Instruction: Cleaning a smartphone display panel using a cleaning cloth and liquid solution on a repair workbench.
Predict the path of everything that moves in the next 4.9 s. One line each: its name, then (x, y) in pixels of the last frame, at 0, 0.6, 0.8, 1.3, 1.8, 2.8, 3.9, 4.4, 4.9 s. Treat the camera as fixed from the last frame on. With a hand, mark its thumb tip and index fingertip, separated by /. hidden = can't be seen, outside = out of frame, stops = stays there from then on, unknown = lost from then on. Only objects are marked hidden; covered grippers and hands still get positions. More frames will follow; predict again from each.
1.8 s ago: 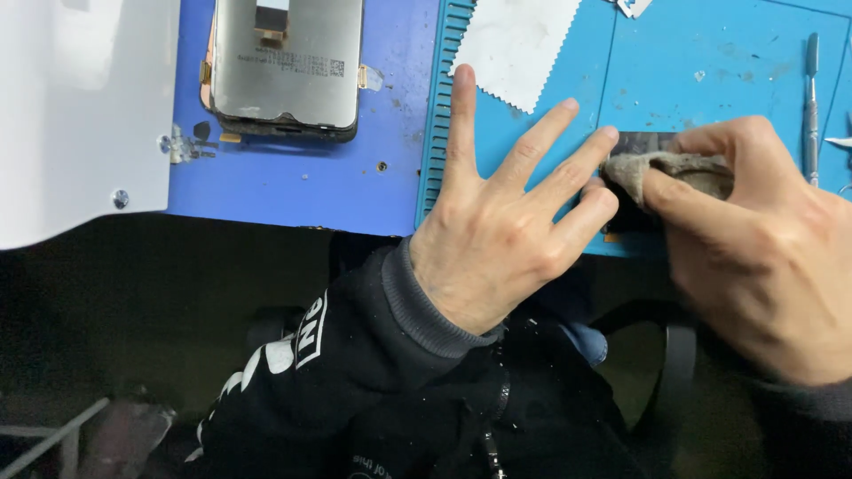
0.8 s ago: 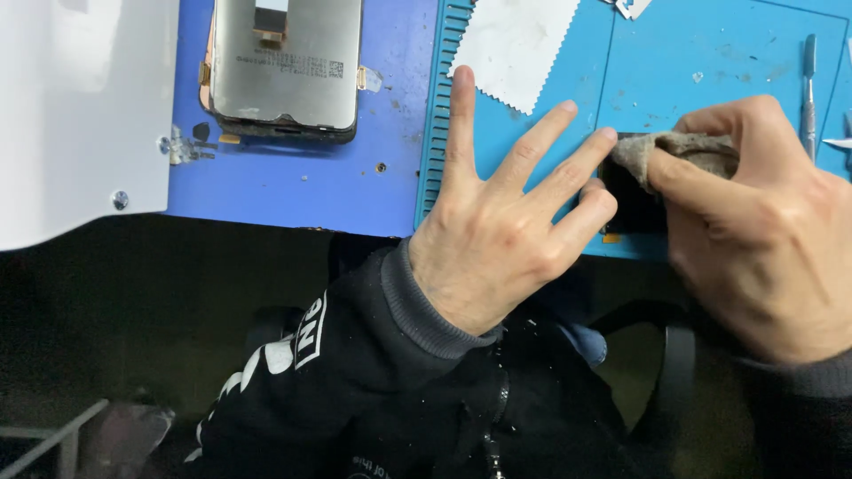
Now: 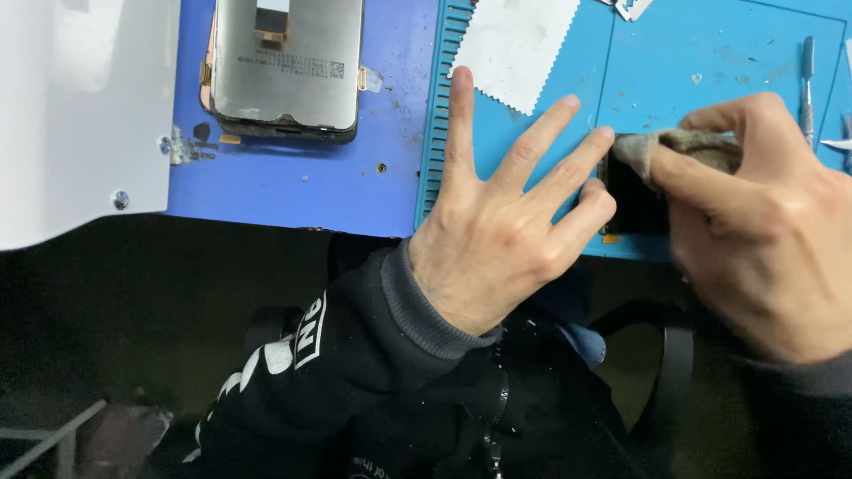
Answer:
grey cleaning rag: (671, 149) (673, 140) (681, 155) (690, 161) (681, 170) (680, 161) (675, 169) (673, 166) (680, 160)
right hand: (673, 178)/(639, 155) (675, 175)/(646, 154) (678, 178)/(646, 155) (685, 182)/(654, 163) (687, 190)/(645, 162) (701, 206)/(652, 175) (691, 204)/(650, 176) (686, 207)/(649, 172) (694, 201)/(644, 163)

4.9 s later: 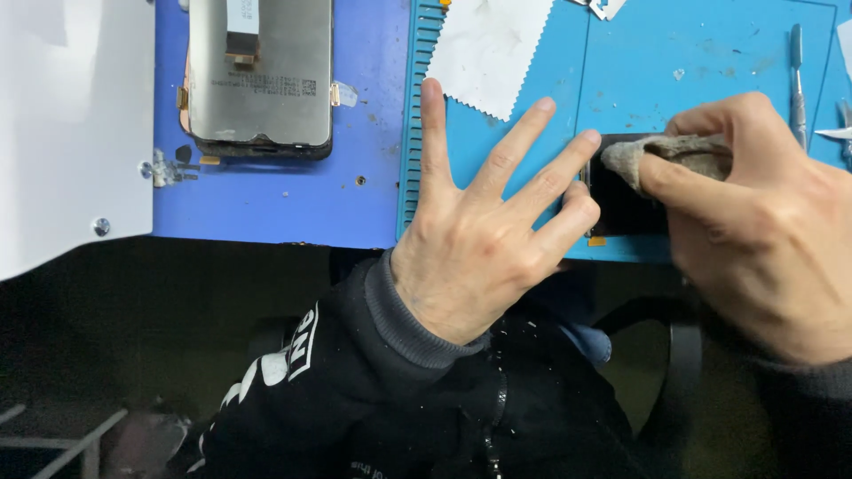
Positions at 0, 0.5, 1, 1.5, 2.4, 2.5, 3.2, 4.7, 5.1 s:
grey cleaning rag: (662, 153) (661, 159) (675, 163) (671, 181) (662, 150) (673, 168) (678, 167) (675, 160) (692, 172)
right hand: (679, 193)/(626, 158) (664, 188)/(634, 169) (673, 187)/(631, 164) (678, 201)/(636, 173) (666, 176)/(631, 154) (690, 200)/(650, 179) (676, 189)/(629, 162) (686, 192)/(651, 170) (698, 197)/(654, 169)

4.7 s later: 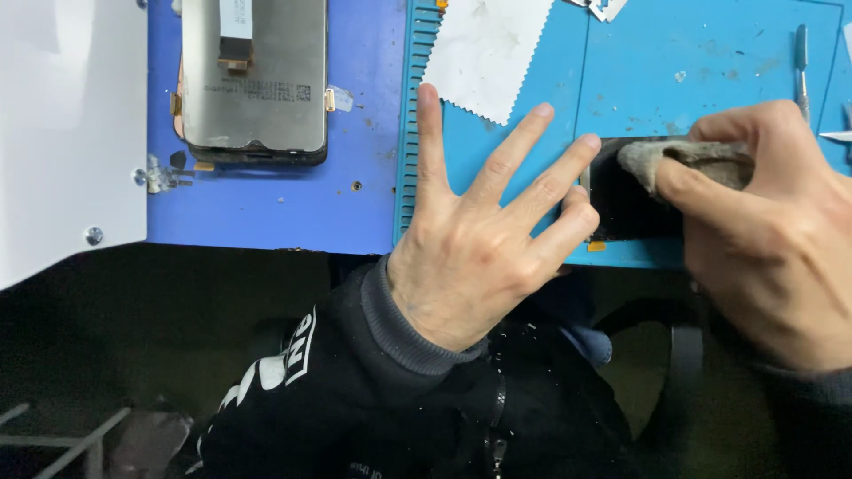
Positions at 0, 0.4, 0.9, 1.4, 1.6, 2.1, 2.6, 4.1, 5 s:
grey cleaning rag: (680, 157) (697, 170) (685, 155) (658, 197) (681, 221) (672, 216) (665, 209) (652, 190) (650, 230)
left hand: (561, 205)/(551, 215) (556, 198)/(548, 213) (556, 200)/(549, 215) (556, 204)/(548, 216) (554, 203)/(550, 212) (557, 204)/(549, 209) (556, 199)/(554, 197) (547, 204)/(556, 196) (550, 202)/(561, 190)
right hand: (691, 190)/(656, 168) (703, 195)/(659, 166) (702, 188)/(659, 164) (675, 234)/(636, 202) (679, 250)/(648, 216) (673, 241)/(641, 216) (657, 235)/(636, 215) (662, 231)/(625, 206) (660, 251)/(622, 223)

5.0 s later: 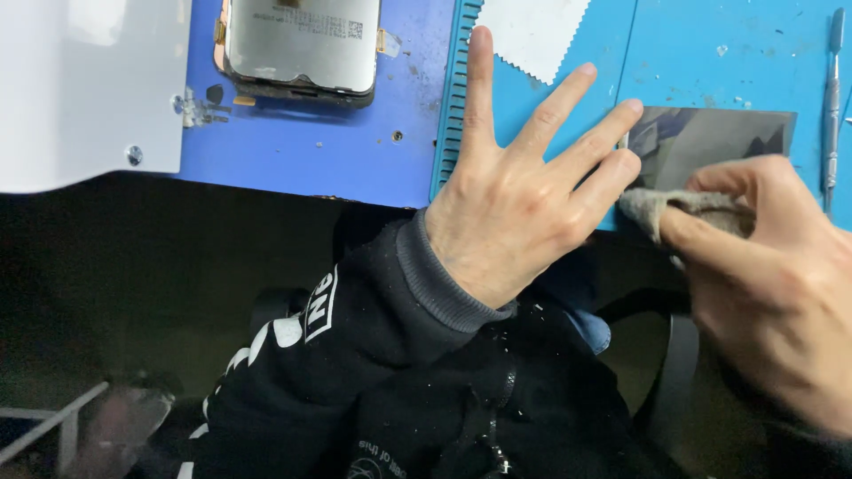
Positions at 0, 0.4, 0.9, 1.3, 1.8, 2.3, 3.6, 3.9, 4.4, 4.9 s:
grey cleaning rag: (680, 208) (690, 184) (677, 221) (743, 234) (714, 215) (682, 216) (701, 211) (703, 214) (728, 215) (716, 214)
left hand: (583, 174)/(596, 163) (581, 174)/(592, 170) (577, 175)/(589, 171) (567, 170)/(589, 170) (574, 173)/(592, 171) (566, 176)/(596, 170) (569, 194)/(593, 174) (572, 193)/(592, 178) (573, 200)/(591, 176) (569, 213)/(595, 176)
right hand: (688, 230)/(654, 198) (685, 223)/(651, 190) (686, 247)/(653, 215) (722, 257)/(690, 235) (693, 241)/(682, 224) (688, 252)/(669, 227) (701, 235)/(678, 225) (710, 241)/(683, 227) (706, 230)/(683, 213) (726, 244)/(686, 220)

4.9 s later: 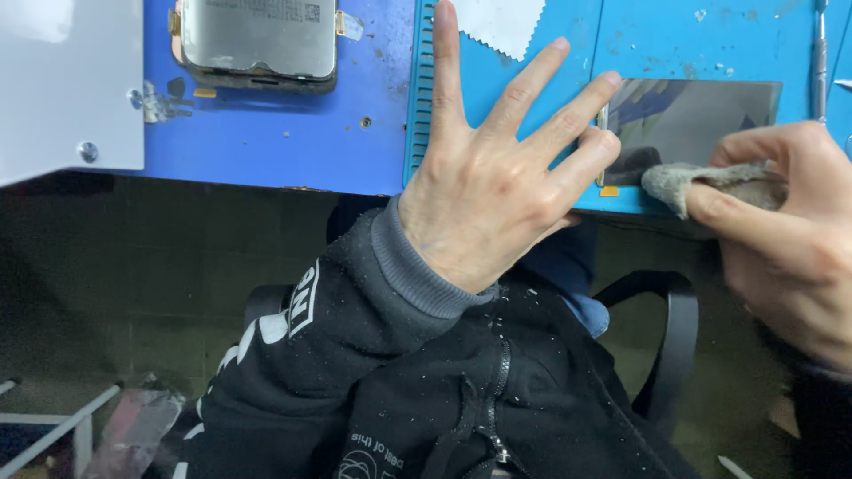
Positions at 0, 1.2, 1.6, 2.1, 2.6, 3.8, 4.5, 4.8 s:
grey cleaning rag: (707, 181) (690, 166) (707, 181) (692, 177) (681, 159) (702, 170) (742, 199) (741, 199)
left hand: (556, 191)/(579, 149) (558, 193)/(577, 148) (558, 192)/(579, 149) (553, 195)/(580, 149) (556, 186)/(581, 153) (554, 153)/(565, 159) (562, 204)/(572, 157) (561, 196)/(573, 156)
right hand: (720, 211)/(677, 189) (703, 200)/(670, 178) (707, 212)/(667, 186) (711, 205)/(670, 184) (704, 191)/(672, 178) (725, 212)/(685, 184) (713, 229)/(700, 211) (703, 232)/(690, 205)

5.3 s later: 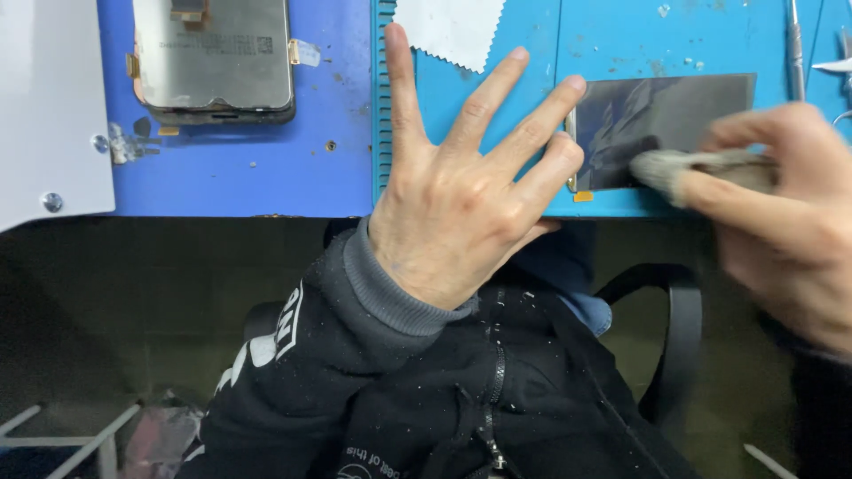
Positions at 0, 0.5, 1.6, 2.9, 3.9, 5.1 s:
grey cleaning rag: (698, 168) (681, 142) (681, 133) (690, 144) (690, 140) (718, 168)
left hand: (542, 201)/(545, 160) (533, 163)/(537, 163) (534, 155)/(536, 165) (532, 157)/(534, 161) (537, 163)/(535, 166) (535, 168)/(538, 163)
right hand: (709, 203)/(675, 181) (708, 191)/(684, 154) (679, 170)/(651, 151) (681, 175)/(641, 148) (705, 172)/(658, 149) (707, 184)/(680, 167)

